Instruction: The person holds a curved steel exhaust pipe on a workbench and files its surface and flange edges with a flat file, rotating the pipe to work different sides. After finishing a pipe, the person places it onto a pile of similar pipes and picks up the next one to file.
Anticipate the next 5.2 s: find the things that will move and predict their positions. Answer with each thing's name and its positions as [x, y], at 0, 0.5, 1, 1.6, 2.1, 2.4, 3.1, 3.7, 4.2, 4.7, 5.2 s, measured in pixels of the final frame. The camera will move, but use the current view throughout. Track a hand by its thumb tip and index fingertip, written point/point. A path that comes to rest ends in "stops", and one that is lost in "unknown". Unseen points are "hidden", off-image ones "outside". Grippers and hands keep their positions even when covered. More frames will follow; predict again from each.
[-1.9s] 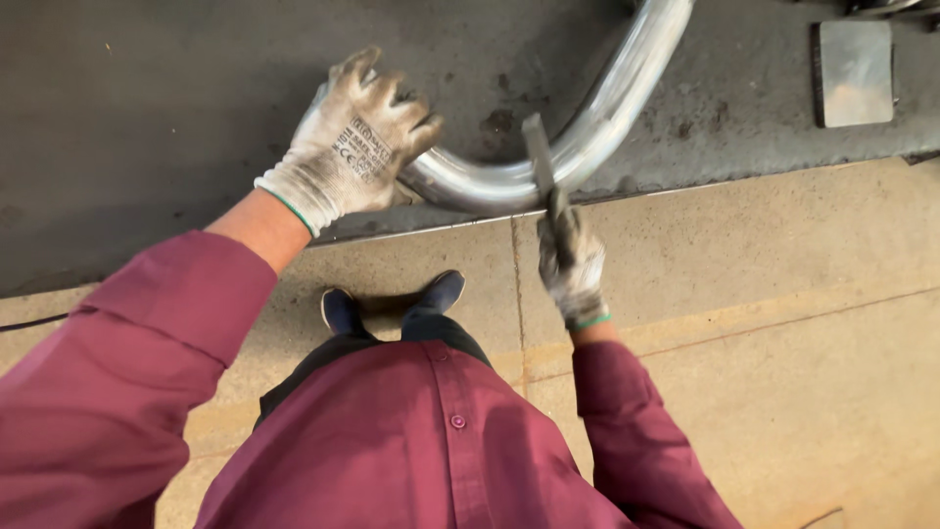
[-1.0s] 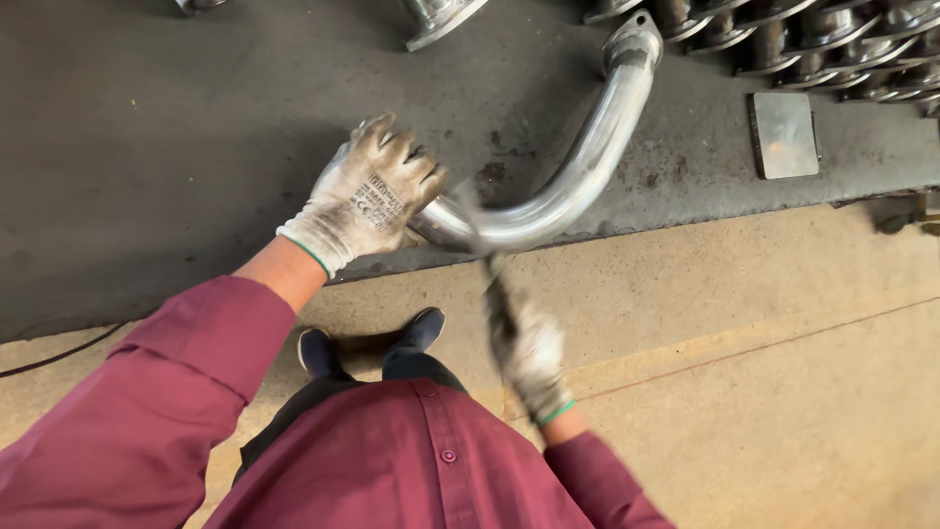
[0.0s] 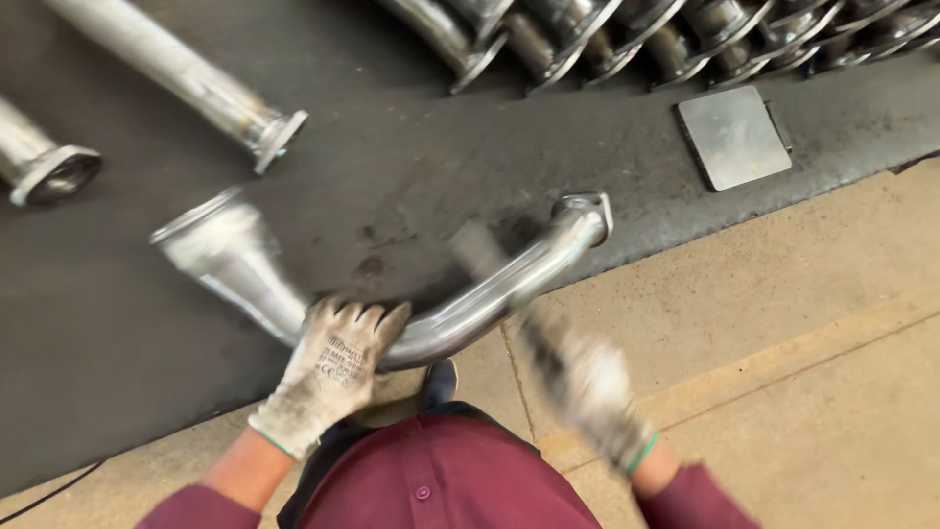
flat metal file: [504, 291] [535, 306] [578, 226] [551, 257] [548, 254] [579, 218] [556, 222] [500, 277] [545, 190] [536, 227] [543, 214]
curved steel exhaust pipe: [419, 341] [423, 348] [412, 338] [412, 339] [414, 342] [414, 345] [397, 313] [403, 292] [399, 281] [407, 289] [411, 293]
left hand: [392, 361]/[398, 301] [421, 380]/[411, 307] [409, 371]/[399, 298] [409, 377]/[400, 301] [407, 372]/[398, 306] [404, 376]/[398, 307] [395, 358]/[375, 289] [408, 334]/[376, 263] [409, 332]/[376, 249] [416, 334]/[386, 254] [417, 337]/[389, 260]
right hand: [551, 331]/[541, 300] [585, 333]/[570, 300] [584, 304]/[577, 262] [580, 314]/[567, 274] [565, 319]/[569, 272] [578, 281]/[582, 236] [549, 300]/[555, 264] [520, 287]/[522, 255] [530, 262]/[539, 229] [556, 264]/[554, 221] [551, 273]/[553, 231]

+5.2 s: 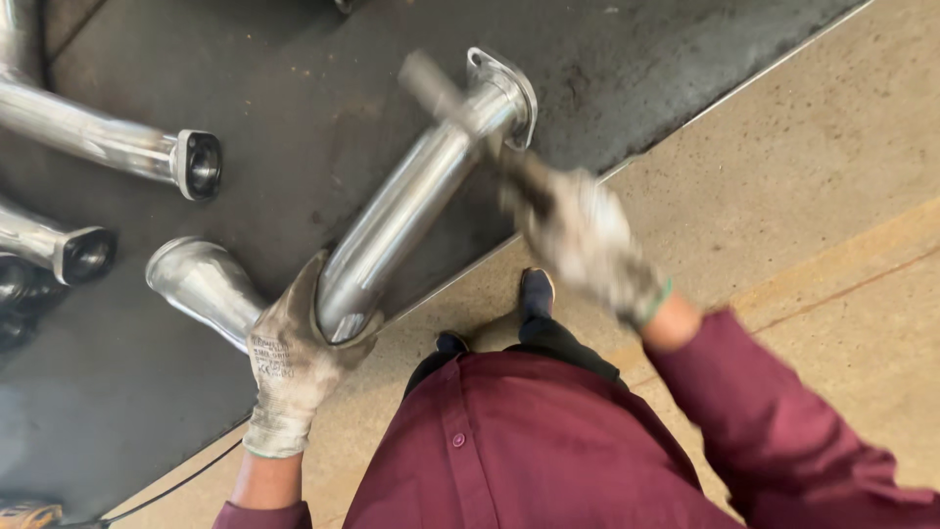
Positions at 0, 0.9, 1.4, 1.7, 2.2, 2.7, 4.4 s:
flat metal file: [473, 132] [454, 164] [407, 170] [366, 196] [453, 74] [396, 126] [214, 206]
curved steel exhaust pipe: [355, 276] [321, 283] [254, 193] [227, 152] [209, 143] [195, 151] [189, 132]
left hand: [379, 317]/[316, 251] [347, 356]/[287, 277] [274, 241]/[215, 176] [227, 207]/[181, 138] [209, 216]/[164, 144] [213, 225]/[164, 156] [225, 268]/[155, 223]
right hand: [509, 204]/[496, 149] [474, 206]/[475, 140] [422, 235]/[428, 200] [410, 222]/[407, 195] [405, 165]/[416, 180] [377, 169]/[418, 119] [272, 249]/[223, 201]

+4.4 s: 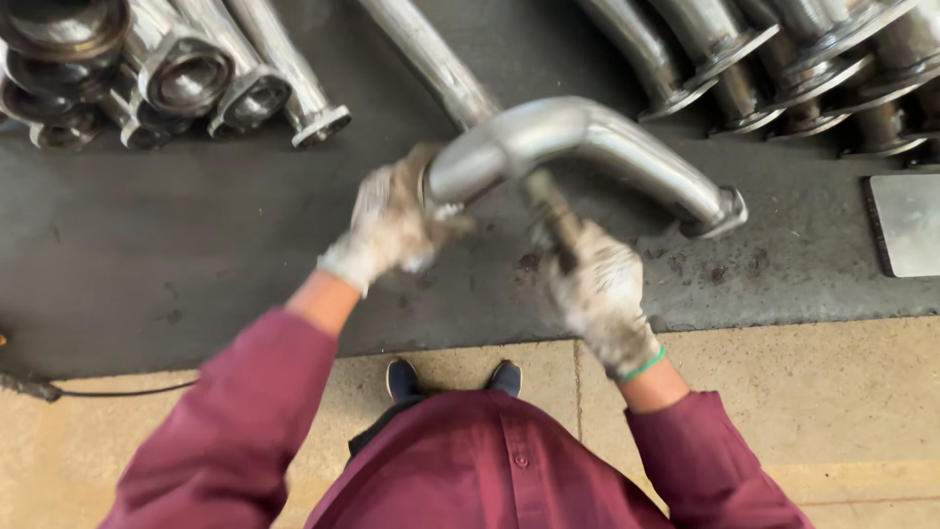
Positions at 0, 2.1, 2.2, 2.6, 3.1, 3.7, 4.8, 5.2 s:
flat metal file: [532, 184] [566, 275] [563, 255] [572, 306] [674, 389] [728, 284] [677, 253] [661, 228]
curved steel exhaust pipe: [551, 126] hidden [473, 99] [572, 156] [518, 68] [629, 112] [602, 41] outside
right hand: [548, 240]/[541, 185] [570, 315]/[585, 271] [566, 302]/[581, 261] [582, 361]/[588, 316] [645, 429]/[664, 410] [687, 373]/[712, 335] [669, 290]/[693, 261] [655, 270]/[679, 242]

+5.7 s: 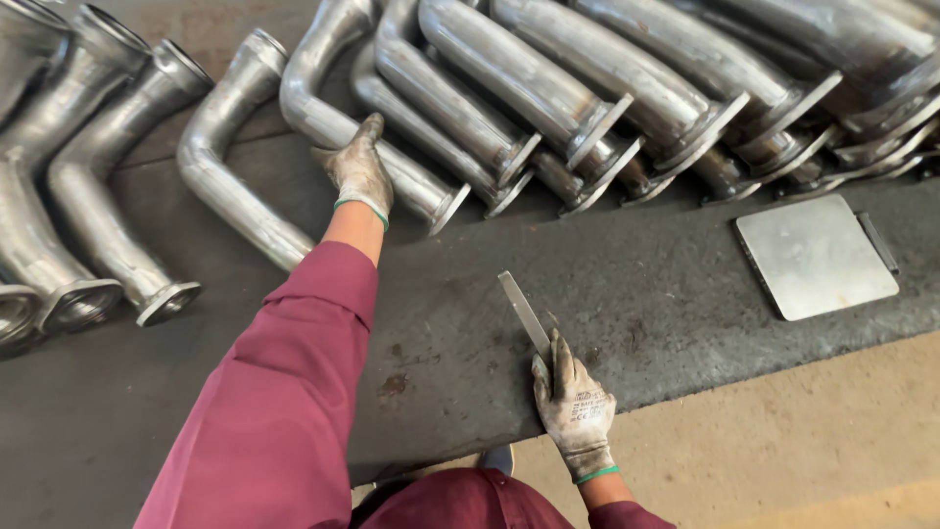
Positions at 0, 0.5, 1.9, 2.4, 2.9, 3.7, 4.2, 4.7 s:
flat metal file: [530, 323] [542, 319] [426, 386] [458, 407] [511, 339] [610, 327] [462, 467] [407, 493]
curved steel exhaust pipe: [316, 118] [449, 202] stops
curved steel exhaust pipe: [217, 184] [217, 184] [214, 407] [245, 408] [285, 410] [436, 402] [428, 420] [365, 485]
left hand: [380, 98]/[305, 126] [350, 210]/[356, 168] [159, 343]/[153, 261] unknown
right hand: [537, 369]/[557, 332] [543, 364]/[567, 330] [453, 447]/[454, 394] [442, 410]/[447, 379] [521, 377]/[531, 345] [594, 370]/[580, 341] outside/[476, 480] outside/[420, 521]

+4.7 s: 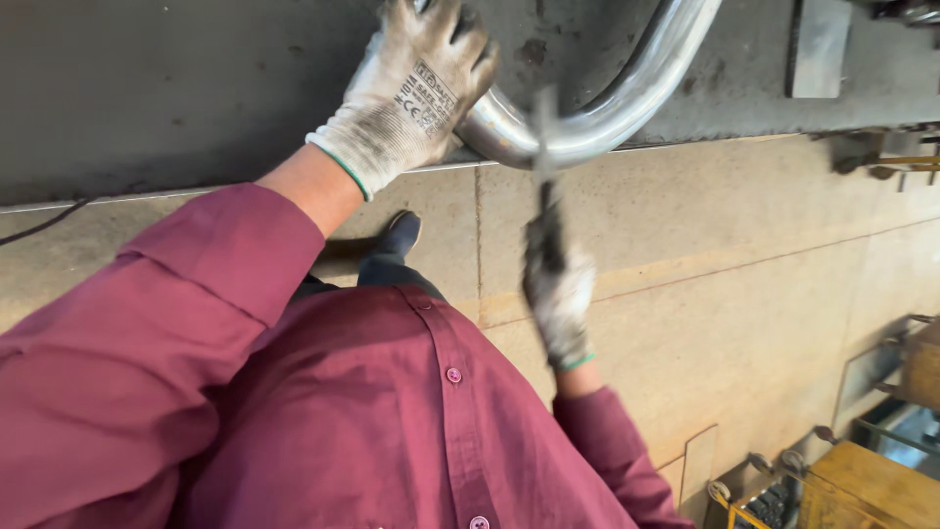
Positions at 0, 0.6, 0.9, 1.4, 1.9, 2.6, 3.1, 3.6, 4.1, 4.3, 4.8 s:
flat metal file: [546, 173] [618, 126] [548, 192] [636, 113] [779, 6] [728, 84] [632, 125] [713, 52] [699, 84] [703, 42] [680, 72]
curved steel exhaust pipe: [580, 137] [606, 130] [617, 122] [613, 125] [620, 123] [540, 126] [560, 92] [593, 76] [603, 61] [603, 57] [614, 54]
left hand: [452, 115]/[480, 50] [473, 120]/[507, 43] [477, 134]/[515, 42] [502, 137]/[521, 43] [588, 103]/[633, 51] [524, 164]/[551, 80] [543, 116]/[567, 48] [585, 131]/[598, 23] [595, 126]/[604, 14] [595, 121]/[604, 13] [606, 113]/[618, 4]
right hand: [549, 216]/[555, 199] [592, 184]/[590, 180] [575, 231]/[578, 204] [627, 157]/[633, 135] [743, 89]/[757, 37] [695, 163]/[711, 129] [645, 150]/[654, 128] [687, 123]/[696, 86] [696, 114]/[704, 78] [675, 112]/[676, 83] [689, 111]/[671, 87]

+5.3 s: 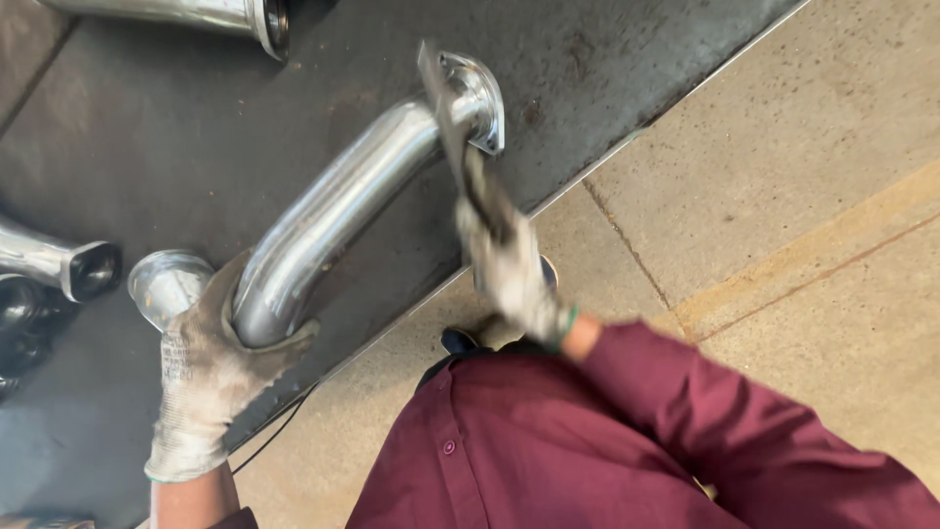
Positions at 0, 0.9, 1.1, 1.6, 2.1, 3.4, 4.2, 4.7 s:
flat metal file: [458, 144] [379, 201] [442, 99] [411, 172] [418, 108] [168, 188] [325, 193] [299, 235]
curved steel exhaust pipe: [282, 267] [229, 234] [232, 226] [231, 226] [208, 218] [139, 217] [171, 320] hidden
left hand: [314, 332]/[249, 254] [260, 292]/[165, 232] [261, 284]/[170, 226] [260, 288]/[171, 227] [240, 273]/[153, 205] [226, 333]/[142, 287] [132, 420]/[139, 369] unknown
right hand: [463, 206]/[472, 158] [413, 241]/[416, 194] [435, 200]/[436, 191] [414, 190]/[438, 143] [404, 196]/[420, 156] [253, 264]/[233, 244] [387, 214]/[347, 176] [359, 280]/[334, 235]

